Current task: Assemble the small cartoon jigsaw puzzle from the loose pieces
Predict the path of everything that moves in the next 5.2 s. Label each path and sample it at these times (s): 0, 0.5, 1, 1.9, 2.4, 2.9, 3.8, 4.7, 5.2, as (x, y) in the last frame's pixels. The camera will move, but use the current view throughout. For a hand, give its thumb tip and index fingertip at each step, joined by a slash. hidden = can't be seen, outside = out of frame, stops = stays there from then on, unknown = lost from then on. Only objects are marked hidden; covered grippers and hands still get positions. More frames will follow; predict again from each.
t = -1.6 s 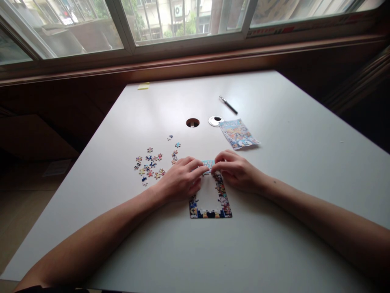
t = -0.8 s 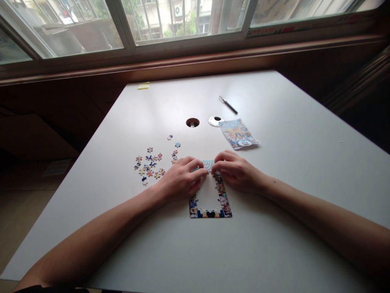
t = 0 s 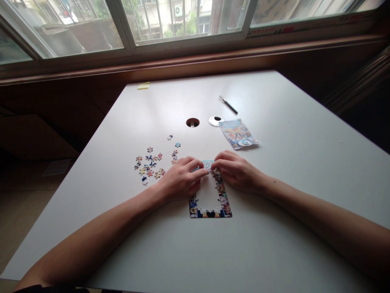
left hand: (201, 179)/(209, 174) (201, 180)/(208, 175) (200, 179)/(208, 174) (138, 159)/(134, 164) (138, 161)/(144, 159) (133, 160)/(139, 159) (160, 182)/(168, 169) (150, 170)/(158, 170) (150, 169)/(156, 168)

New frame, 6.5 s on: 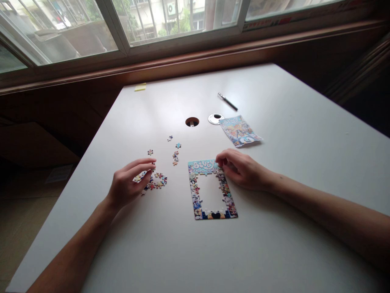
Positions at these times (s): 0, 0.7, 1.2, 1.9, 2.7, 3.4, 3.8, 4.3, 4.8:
reddish puzzle piece: (154, 164) (154, 163) (165, 169) (185, 177) (209, 186) (209, 189) (209, 191) (196, 181) (154, 157)
left hand: (150, 173)/(156, 170) (150, 171)/(158, 168) (163, 175)/(168, 172) (196, 182)/(200, 181) (202, 203)/(211, 197) (203, 208)/(217, 200) (202, 209)/(217, 199) (188, 188)/(199, 185) (155, 164)/(156, 165)

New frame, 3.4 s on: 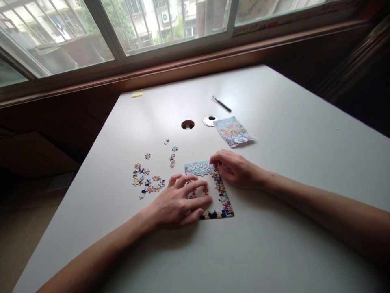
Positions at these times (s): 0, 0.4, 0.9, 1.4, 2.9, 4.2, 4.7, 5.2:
reddish puzzle piece: (205, 190) (205, 191) (190, 182) (151, 161) hidden (149, 167) (149, 167) hidden
dark navy and white puzzle piece: (173, 156) (173, 156) (173, 156) (173, 156) (165, 159) (172, 182) (174, 184) (168, 172)
left hand: (200, 209)/(213, 200) (199, 210)/(212, 199) (184, 190)/(194, 186) (152, 168)/(153, 169) (163, 172)/(168, 162) (168, 183)/(175, 177) (170, 192)/(171, 187) (168, 179)/(165, 177)

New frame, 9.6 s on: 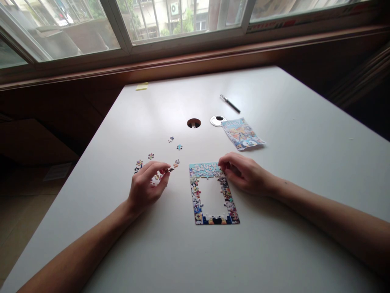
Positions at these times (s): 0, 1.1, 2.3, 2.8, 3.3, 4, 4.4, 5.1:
left hand: (167, 174)/(170, 171) (170, 174)/(170, 172) (168, 173)/(168, 173) (167, 174)/(171, 172) (169, 175)/(174, 174) (170, 175)/(178, 173) (169, 175)/(179, 171) (168, 177)/(175, 179)

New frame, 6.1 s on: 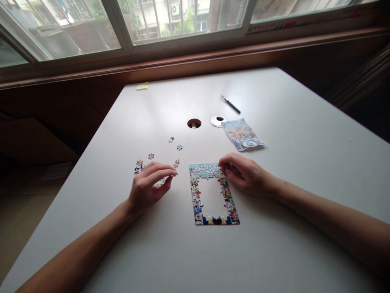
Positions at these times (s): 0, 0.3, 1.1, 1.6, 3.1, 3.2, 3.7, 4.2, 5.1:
left hand: (171, 176)/(178, 175) (172, 178)/(179, 177) (170, 179)/(177, 179) (170, 179)/(177, 178) (169, 178)/(177, 178) (169, 178)/(177, 179) (168, 180)/(175, 181) (167, 180)/(173, 182) (170, 176)/(173, 168)

